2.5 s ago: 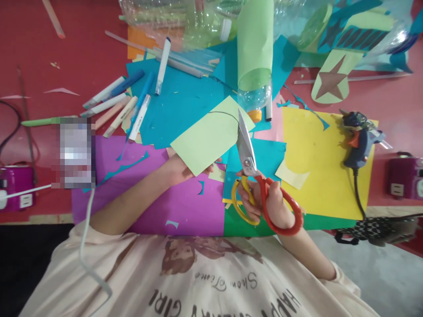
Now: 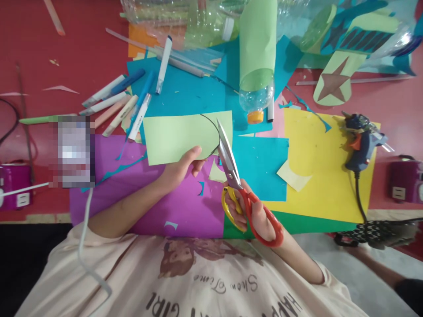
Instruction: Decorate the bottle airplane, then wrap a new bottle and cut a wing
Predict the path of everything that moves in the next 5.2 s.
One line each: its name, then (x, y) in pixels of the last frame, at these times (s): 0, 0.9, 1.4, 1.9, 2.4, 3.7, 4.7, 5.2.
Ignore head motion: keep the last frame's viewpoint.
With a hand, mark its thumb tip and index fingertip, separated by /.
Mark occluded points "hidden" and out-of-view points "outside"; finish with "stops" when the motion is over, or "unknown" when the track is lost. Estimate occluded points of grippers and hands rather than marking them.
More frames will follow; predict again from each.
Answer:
light green paper piece: (185, 138) (184, 141) (183, 135) (183, 135) (185, 138) (184, 130) (184, 120) (180, 119)
left hand: (199, 147)/(194, 169) (200, 151)/(191, 171) (198, 150)/(192, 167) (200, 148)/(194, 164) (206, 155)/(193, 176) (202, 152)/(197, 162) (195, 148)/(193, 153) (193, 147)/(187, 146)
right hand: (255, 202)/(231, 202) (264, 198)/(236, 201) (260, 205)/(230, 192) (259, 203)/(233, 199) (265, 197)/(239, 206) (264, 204)/(234, 188) (259, 206)/(234, 190) (256, 206)/(233, 191)

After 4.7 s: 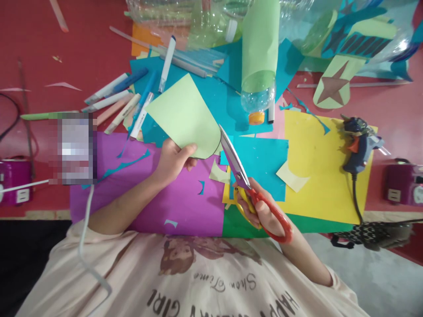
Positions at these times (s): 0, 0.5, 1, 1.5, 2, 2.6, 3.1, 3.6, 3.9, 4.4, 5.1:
red and yellow scissors: (246, 185) (244, 186) (245, 186) (267, 179) (279, 146) (286, 141) stops
light green paper piece: (186, 119) (183, 118) (182, 118) (174, 112) (183, 117) (210, 138) (209, 136) (214, 145) (215, 150) (216, 153) (218, 159)
small blue paper square: (263, 165) (263, 165) (263, 165) (261, 163) (253, 178) stops
left hand: (196, 147)/(194, 152) (194, 146)/(189, 145) (192, 147)/(187, 145) (187, 140)/(183, 137) (191, 143)/(189, 140) (215, 164)/(212, 163) (218, 159)/(206, 173) (220, 164)/(201, 180) (217, 168)/(201, 181) (216, 169)/(198, 185) (217, 174)/(201, 187)
right hand: (259, 205)/(234, 189) (256, 205)/(233, 190) (254, 206)/(234, 191) (258, 192)/(251, 180) (284, 156)/(276, 143) (237, 134)/(229, 133) (242, 140)/(234, 139) (245, 145)/(233, 133) (247, 142)/(235, 135) (248, 143)/(237, 136) (239, 146)/(224, 141)

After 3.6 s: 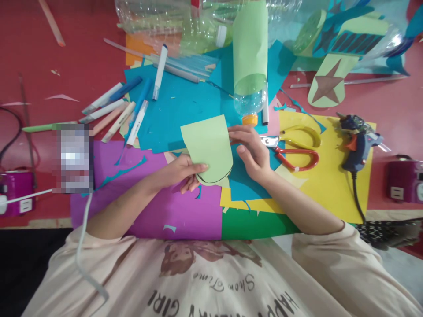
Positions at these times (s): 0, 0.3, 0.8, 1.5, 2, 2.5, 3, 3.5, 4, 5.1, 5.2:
red and yellow scissors: (282, 143) (282, 143) (282, 143) (282, 143) (282, 143) (282, 143) (282, 143) (282, 143) (274, 143) (280, 170) (277, 171)
light green paper piece: (208, 150) (210, 155) (211, 158) (213, 163) (216, 151) (215, 131) (204, 144) (206, 142) (200, 138) (209, 139) (212, 143)
left hand: (214, 168)/(197, 185) (212, 173)/(198, 185) (211, 174)/(194, 189) (212, 178)/(197, 192) (193, 154)/(212, 152) (193, 143)/(198, 131) (202, 153)/(203, 141) (202, 155)/(205, 140) (201, 154)/(202, 132) (204, 168)/(206, 136) (205, 170)/(210, 141)
right hand: (239, 149)/(227, 137) (241, 145)/(229, 139) (242, 146)/(230, 140) (233, 150)/(219, 145) (233, 138)/(223, 135) (225, 144)/(225, 128) (239, 144)/(234, 137) (291, 155)/(287, 136) (289, 151)/(270, 136) (278, 188)/(273, 161) (276, 189)/(270, 163)

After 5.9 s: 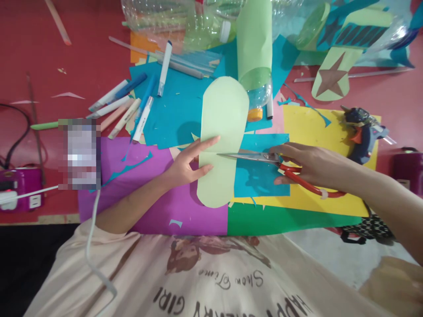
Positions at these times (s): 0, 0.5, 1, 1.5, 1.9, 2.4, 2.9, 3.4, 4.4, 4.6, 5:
red and yellow scissors: (279, 161) (278, 161) (279, 162) (279, 163) (276, 163) (269, 165) (270, 166) (267, 166) (263, 166) stops
right hand: (271, 178)/(265, 157) (267, 179)/(264, 158) (272, 180)/(265, 158) (275, 177)/(266, 158) (268, 182)/(262, 158) (259, 182)/(257, 160) (262, 179)/(258, 160) (258, 184)/(256, 161) (253, 184)/(252, 162) stops

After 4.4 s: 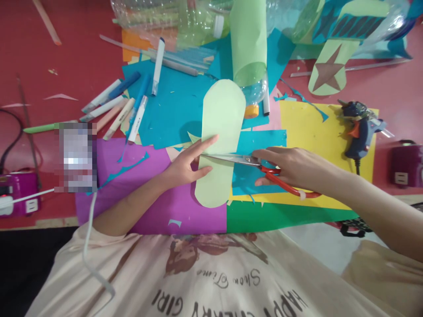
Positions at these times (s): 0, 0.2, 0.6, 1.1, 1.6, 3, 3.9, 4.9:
red and yellow scissors: (260, 164) (259, 164) (260, 164) (277, 159) (314, 146) (312, 138) stops
light green paper piece: (220, 137) (220, 135) (220, 133) (209, 106) (199, 100) (193, 106) (218, 126) (235, 164)
light green paper piece: hidden hidden hidden (205, 170) (201, 163) (207, 169) (209, 191) (209, 191)
left hand: (213, 168)/(219, 136) (214, 169)/(220, 138) (214, 168)/(222, 137) (207, 157)/(208, 125) (204, 147)/(200, 119) (194, 139)/(191, 118) (207, 153)/(206, 145) (207, 163)/(222, 154)
right hand: (250, 182)/(249, 159) (250, 181)/(249, 159) (251, 180)/(251, 160) (275, 165)/(276, 155) (308, 152)/(313, 143) (222, 155)/(224, 148) (227, 144)/(227, 134) (234, 135)/(235, 112)

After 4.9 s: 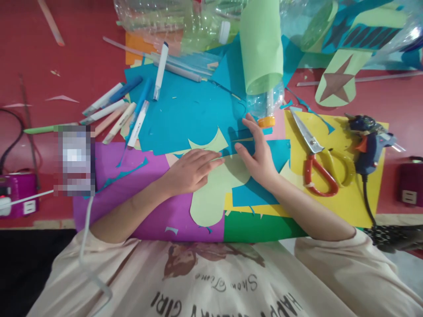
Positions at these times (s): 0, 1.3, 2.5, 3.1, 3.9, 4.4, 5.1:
large blue paper sheet: (188, 110) (192, 109) (193, 109) (193, 108) (187, 103) (190, 97) (189, 113)
left hand: (207, 171)/(223, 162) (207, 161)/(211, 149) (206, 159)/(209, 146) (205, 158)/(208, 145) (186, 145)/(194, 134) (153, 151)/(164, 140) (187, 145)/(205, 152)
right hand: (236, 145)/(237, 121) (229, 152)/(221, 147) (228, 153)/(220, 144) (226, 158)/(219, 140) (243, 136)/(236, 121) (248, 122)/(237, 104) (218, 146)/(213, 135)

